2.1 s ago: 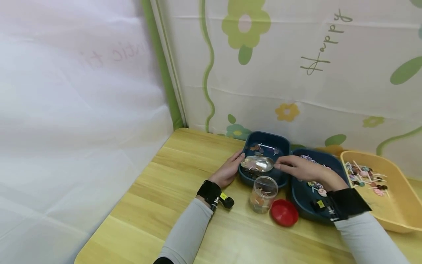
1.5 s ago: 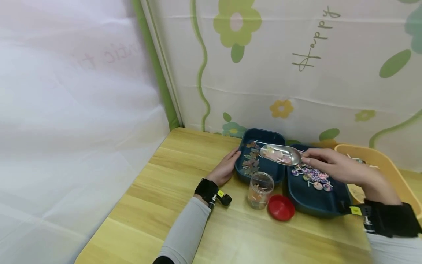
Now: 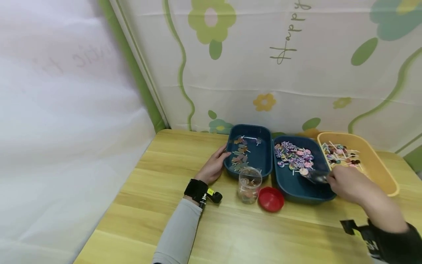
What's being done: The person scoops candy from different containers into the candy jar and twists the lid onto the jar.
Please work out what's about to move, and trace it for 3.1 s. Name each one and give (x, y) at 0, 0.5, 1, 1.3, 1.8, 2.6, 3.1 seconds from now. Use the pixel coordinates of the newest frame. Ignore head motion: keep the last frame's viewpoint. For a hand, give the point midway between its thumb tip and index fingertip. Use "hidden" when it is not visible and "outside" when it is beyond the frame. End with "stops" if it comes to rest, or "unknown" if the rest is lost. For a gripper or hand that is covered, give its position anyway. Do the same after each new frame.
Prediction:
metal candy scoop: (318, 177) (300, 156) (294, 150) (299, 151) (298, 155) (290, 174) hidden
right hand: (332, 184) (310, 165) (306, 160) (312, 163) (320, 171) (313, 174) unknown

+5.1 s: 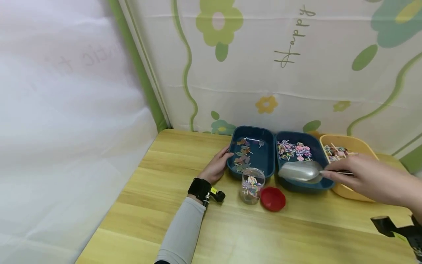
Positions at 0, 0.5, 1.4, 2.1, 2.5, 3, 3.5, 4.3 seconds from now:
metal candy scoop: (305, 172) (301, 164) (296, 155) (305, 161) (288, 177) (363, 177) (347, 160) (352, 155)

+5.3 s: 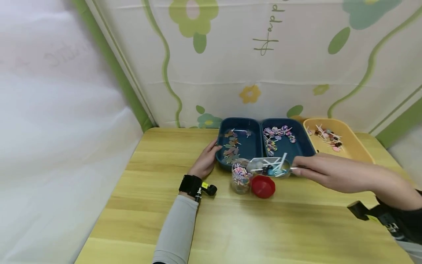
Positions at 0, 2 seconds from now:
metal candy scoop: (274, 168) (337, 135)
right hand: (300, 177) (343, 153)

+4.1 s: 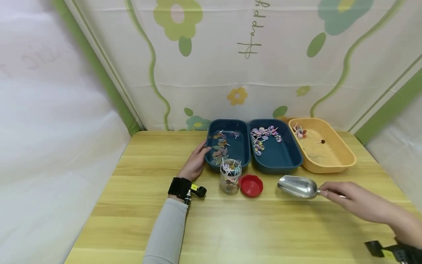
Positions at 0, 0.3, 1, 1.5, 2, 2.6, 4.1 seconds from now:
metal candy scoop: (303, 188) (297, 191) (311, 199) stops
red jar lid: (251, 186) (251, 186) (251, 186) (262, 190) (242, 153) (230, 167) (255, 192)
clear plastic candy jar: (230, 177) (230, 177) (230, 177) (232, 177) (232, 178) (229, 183) (251, 203)
left hand: (209, 142) (208, 142) (226, 167) (240, 173) (239, 172) (233, 171) (253, 185)
right hand: (324, 194) (312, 197) (259, 189) (254, 189) (240, 151) (226, 167) (249, 197)

